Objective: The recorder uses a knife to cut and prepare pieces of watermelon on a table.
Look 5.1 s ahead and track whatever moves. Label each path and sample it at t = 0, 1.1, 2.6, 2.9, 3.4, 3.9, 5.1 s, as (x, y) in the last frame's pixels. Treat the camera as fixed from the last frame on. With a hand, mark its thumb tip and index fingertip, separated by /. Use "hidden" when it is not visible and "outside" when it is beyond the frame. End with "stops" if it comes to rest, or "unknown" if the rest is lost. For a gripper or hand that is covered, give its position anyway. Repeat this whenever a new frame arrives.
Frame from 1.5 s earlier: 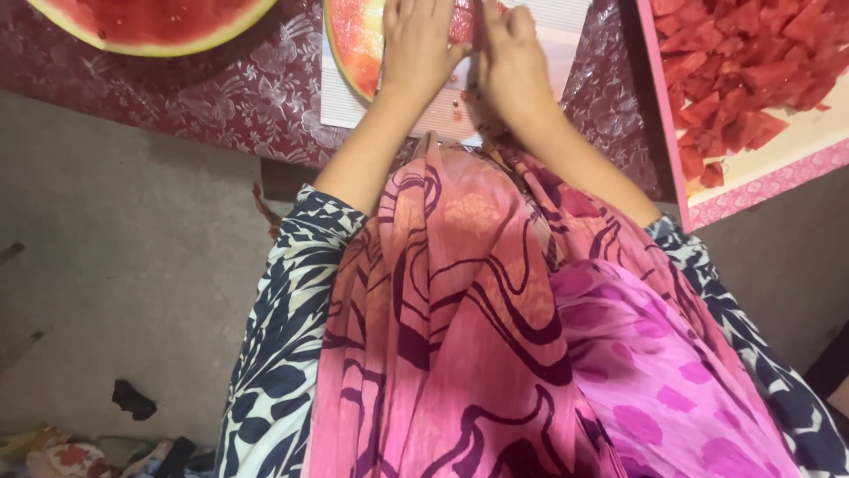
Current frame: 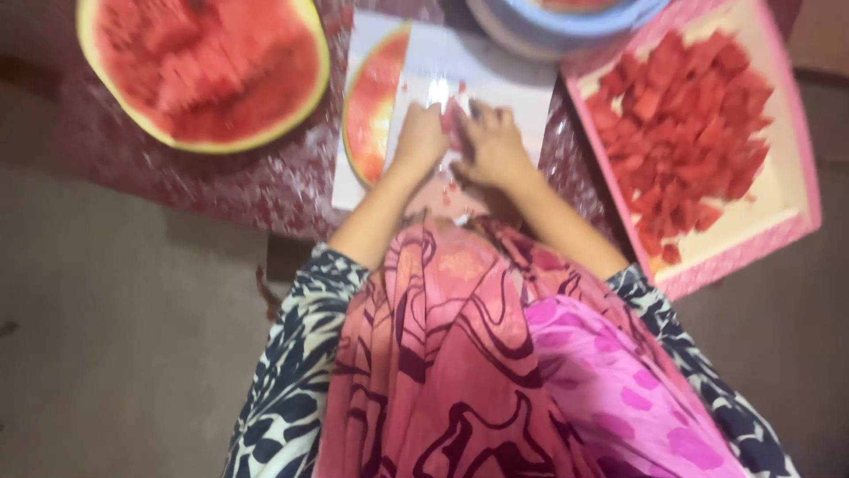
black-handled knife: hidden (581, 192) (581, 192) (581, 192) (581, 192) (581, 192) (515, 135)
curved watermelon rind slice: (373, 104) (373, 104) (373, 104) (373, 104) (373, 104) (373, 104) (463, 115)
handful of cut watermelon flesh: (455, 126) (443, 133) (520, 122) (586, 139) (636, 135) hidden hidden
left hand: (446, 136)/(440, 114) (449, 129)/(446, 114) (512, 118)/(527, 80) (570, 139)/(593, 95) (624, 147)/(636, 109) (547, 136)/(556, 96) (449, 113)/(415, 83)
right hand: (459, 162)/(460, 103) (445, 139)/(452, 100) (539, 110)/(542, 95) (605, 130)/(609, 114) (643, 138)/(656, 114) (562, 129)/(567, 100) (469, 147)/(493, 120)

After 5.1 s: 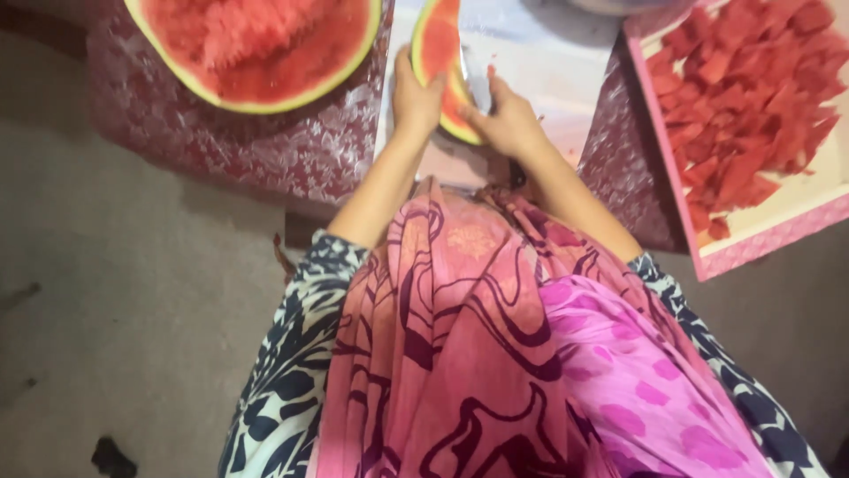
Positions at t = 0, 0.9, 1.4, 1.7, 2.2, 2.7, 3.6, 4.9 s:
large watermelon half: (252, 42) (252, 42) (252, 42) (252, 42) (116, 86) (59, 107) outside outside
black-handled knife: (476, 82) hidden hidden hidden (240, 59) (207, 60) outside (178, 104)
curved watermelon rind slice: (439, 66) outside outside outside hidden hidden outside outside
left hand: (442, 72)/(406, 38) outside outside outside (347, 44)/outside (234, 93)/(187, 42) (150, 27)/outside (186, 21)/outside
right hand: (461, 108)/(488, 80) (528, 24)/outside (540, 10)/outside outside (434, 11)/outside (407, 47)/outside (384, 86)/outside (292, 113)/(328, 116)

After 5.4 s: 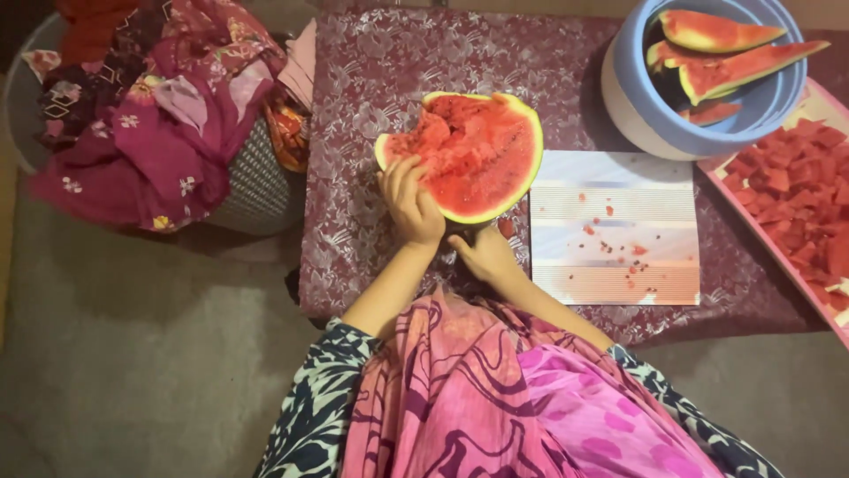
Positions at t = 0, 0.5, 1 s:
large watermelon half: (467, 155) (492, 138) (528, 141)
left hand: (422, 184)/(426, 168) (445, 182)/(445, 166) (479, 199)/(477, 174)
right hand: (452, 234)/(469, 233) (471, 214)/(463, 238) (490, 202)/(463, 217)

